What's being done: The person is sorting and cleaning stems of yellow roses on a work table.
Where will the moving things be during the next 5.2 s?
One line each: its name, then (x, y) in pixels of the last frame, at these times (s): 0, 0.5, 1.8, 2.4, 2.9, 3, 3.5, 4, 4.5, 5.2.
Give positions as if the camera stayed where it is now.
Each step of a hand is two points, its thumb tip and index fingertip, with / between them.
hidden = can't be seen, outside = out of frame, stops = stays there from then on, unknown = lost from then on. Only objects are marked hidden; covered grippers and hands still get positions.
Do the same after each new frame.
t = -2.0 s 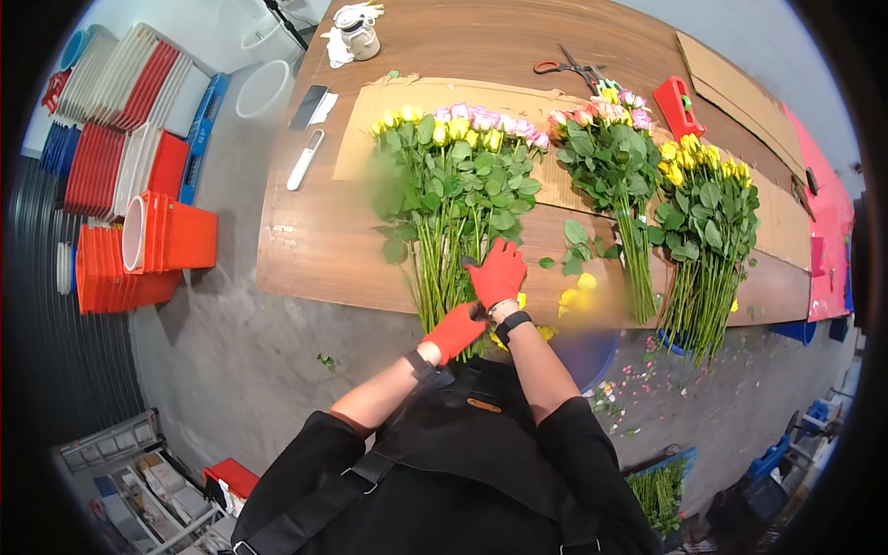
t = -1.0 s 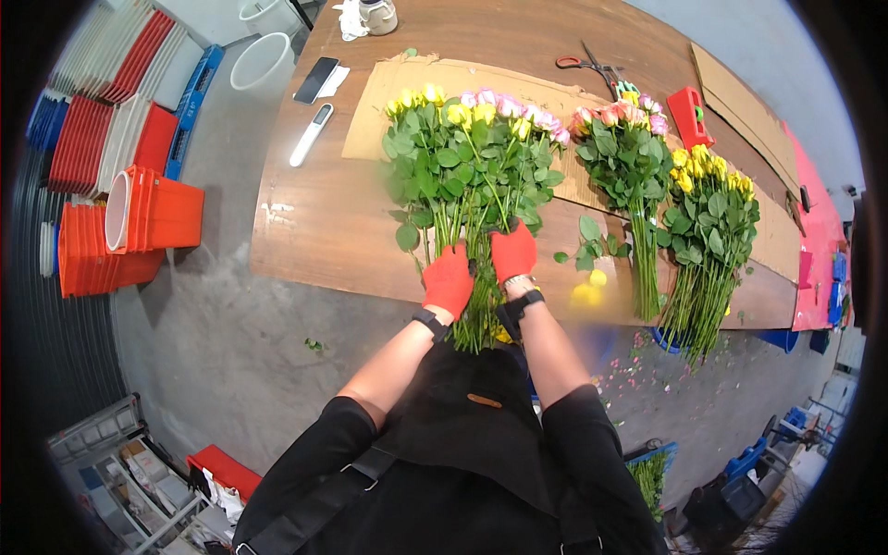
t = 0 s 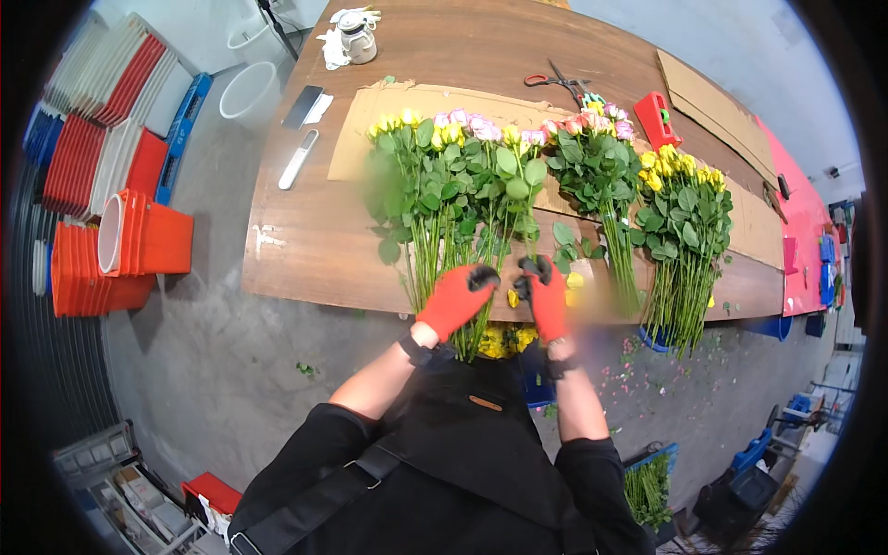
bunch of yellow roses: (522, 201) (499, 289) (548, 337) (569, 356) (573, 348) (579, 352) (585, 362) (583, 359) (574, 346) (569, 335)
left hand: (496, 281)/(491, 271) (511, 291)/(511, 273) (539, 343)/(543, 308) (558, 362)/(564, 321) (569, 358)/(577, 322) (576, 361)/(580, 331) (588, 368)/(588, 345) (573, 367)/(579, 325) (580, 355)/(572, 320) (579, 342)/(575, 311)
right hand: (526, 270)/(526, 256) (532, 372)/(543, 348) (603, 356)/(615, 330) (604, 362)/(606, 334) (613, 375)/(623, 347) (621, 376)/(637, 348) (619, 376)/(637, 359) (601, 369)/(638, 352) (621, 364)/(626, 343) (622, 372)/(634, 349)

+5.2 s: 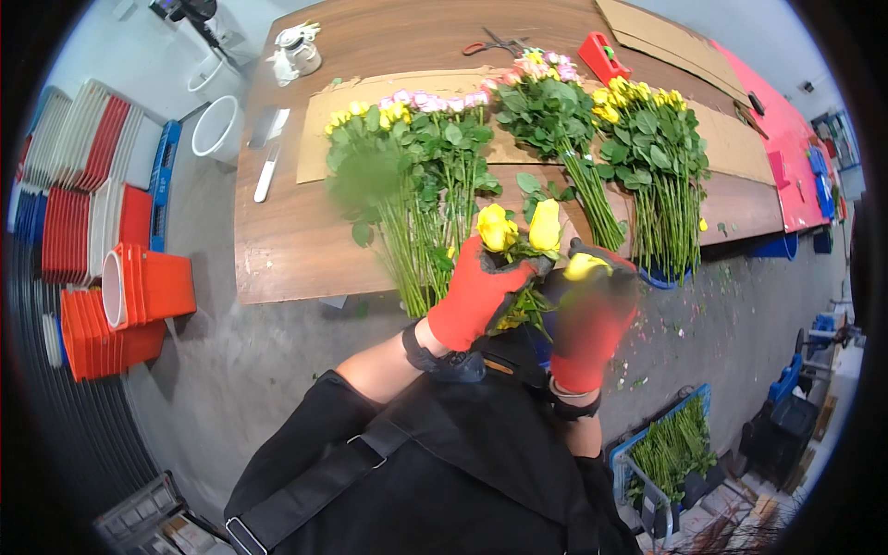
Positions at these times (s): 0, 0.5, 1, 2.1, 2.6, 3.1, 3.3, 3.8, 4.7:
bunch of yellow roses: (522, 254) (493, 312) (492, 306) (345, 279) (339, 275) (390, 226) (439, 221) (488, 255) (486, 254)
left hand: (532, 258)/(523, 230) (480, 325)/(527, 288) (496, 309)/(528, 266) (314, 236)/(335, 225) (313, 235)/(332, 227) (376, 200)/(382, 180) (432, 234)/(433, 196) (478, 264)/(474, 215) (483, 277)/(496, 254)
right hand: (582, 278)/(591, 252) (624, 236)/(613, 210) (517, 279)/(499, 253) (406, 204)/(419, 180) (438, 187)/(444, 176) (486, 244)/(476, 248) (504, 279)/(490, 268) (521, 323)/(524, 294) (509, 323)/(511, 296)

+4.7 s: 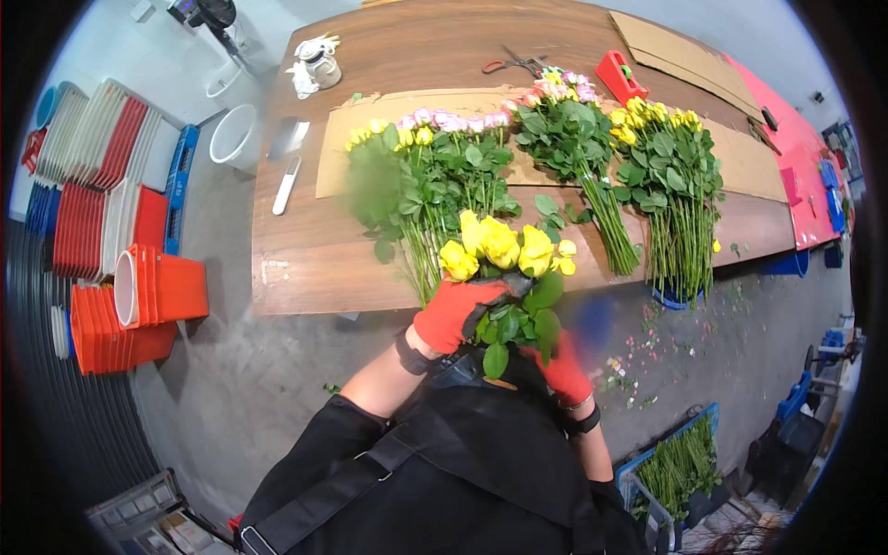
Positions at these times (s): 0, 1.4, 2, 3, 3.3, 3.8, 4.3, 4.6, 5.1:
bunch of yellow roses: (508, 282) (521, 253) (543, 292) (701, 185) (701, 177) hidden hidden hidden hidden
bunch of yellow roses: hidden hidden hidden hidden hidden hidden (395, 191) (387, 182) (446, 184)
left hand: (505, 305)/(519, 283) (533, 265)/(538, 231) (535, 284)/(529, 278) (555, 224)/(568, 211) (489, 252)/(502, 243) (400, 265)/(394, 257) (421, 253)/(412, 250) (428, 266)/(417, 255) (400, 231)/(402, 224)
right hand: (526, 348)/(529, 321) (580, 384)/(574, 361) (583, 364)/(587, 347) (678, 313)/(684, 302) (709, 247)/(727, 241) (531, 250)/(538, 229) (430, 246)/(433, 233) (420, 235)/(428, 221) (492, 243)/(498, 226)

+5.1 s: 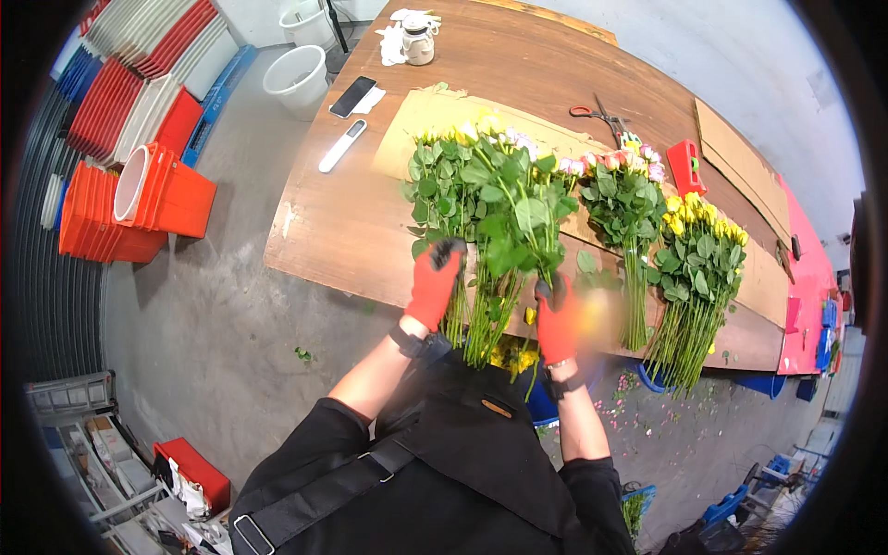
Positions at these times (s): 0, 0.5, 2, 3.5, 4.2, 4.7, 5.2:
bunch of yellow roses: (516, 215) (490, 242) (539, 285) (550, 311) (555, 280) (642, 390) (647, 408)
left hand: (461, 246)/(463, 238) (475, 203)/(485, 199) (539, 292)/(537, 259) (566, 298)/(575, 279) (554, 247)/(561, 206) (632, 392)/(647, 370) (629, 417)/(648, 389)
right hand: (539, 287)/(550, 273) (553, 307)/(554, 295) (556, 334)/(569, 318) (529, 417)/(533, 367) (615, 421)/(622, 397) (678, 424)/(707, 400) (660, 421)/(699, 408)

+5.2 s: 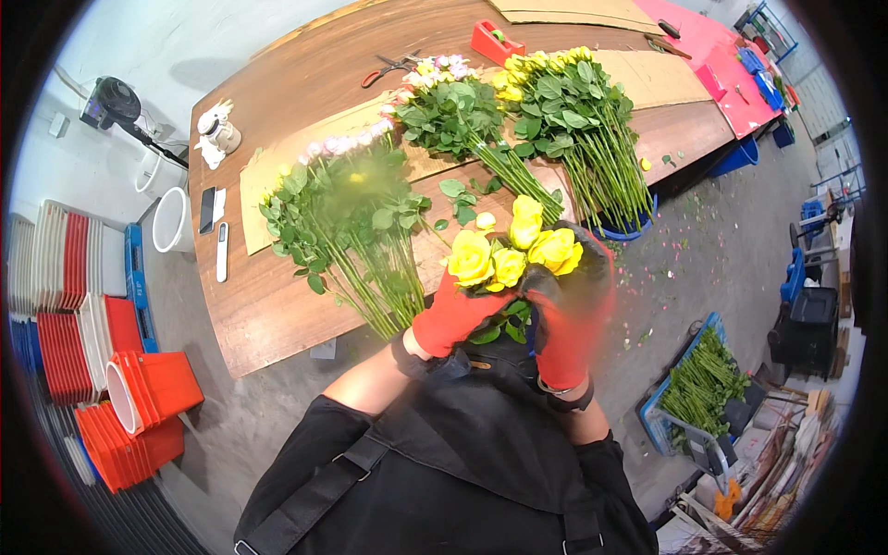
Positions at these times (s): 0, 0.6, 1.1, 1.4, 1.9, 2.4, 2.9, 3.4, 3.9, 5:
bunch of yellow roses: (511, 271) (492, 269) (497, 268) (488, 269) (483, 268) (482, 265) (484, 293) (481, 288) (468, 272) (466, 269)
left hand: (514, 290)/(509, 252) (501, 274)/(495, 238) (495, 272)/(496, 242) (496, 285)/(489, 246) (496, 281)/(486, 244) (495, 279)/(490, 242) (487, 313)/(489, 255) (498, 305)/(483, 241) (464, 295)/(477, 267) (471, 280)/(478, 257)
right hand: (521, 274)/(571, 227) (537, 268)/(584, 221) (564, 259)/(566, 237) (591, 260)/(607, 223) (538, 277)/(563, 247) (520, 287)/(549, 258) (574, 255)/(557, 217) (524, 276)/(530, 226) (502, 275)/(524, 223) (524, 260)/(513, 240)

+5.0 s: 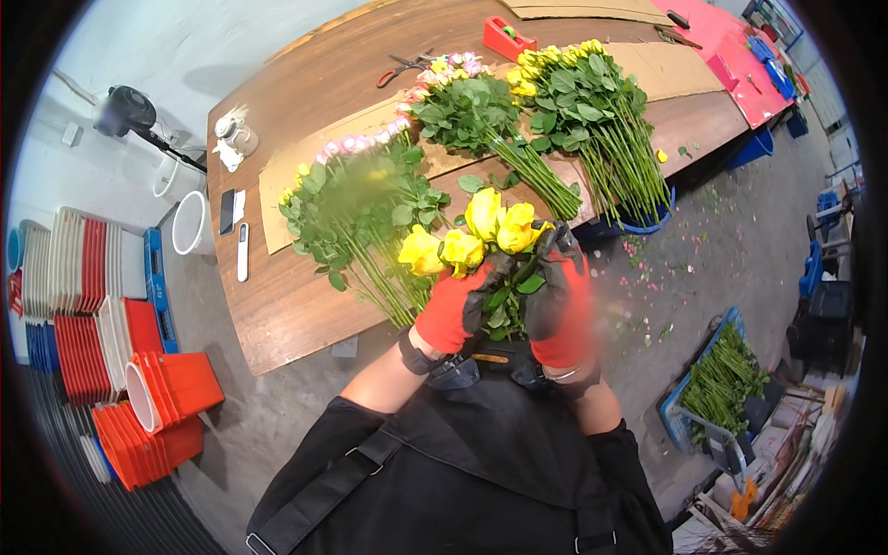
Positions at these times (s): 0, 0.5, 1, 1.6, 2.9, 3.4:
bunch of yellow roses: (486, 259) (483, 263) (472, 252) (487, 259) (505, 229) (447, 217)
left hand: (490, 272)/(497, 249) (488, 289)/(502, 262) (486, 264)/(502, 240) (495, 287)/(513, 255) (527, 247)/(527, 204) (429, 176)/(427, 148)
right hand: (542, 250)/(531, 230) (537, 262)/(556, 222) (554, 283)/(545, 258) (539, 242)/(532, 222) (544, 237)/(546, 202) (514, 319)/(515, 259)

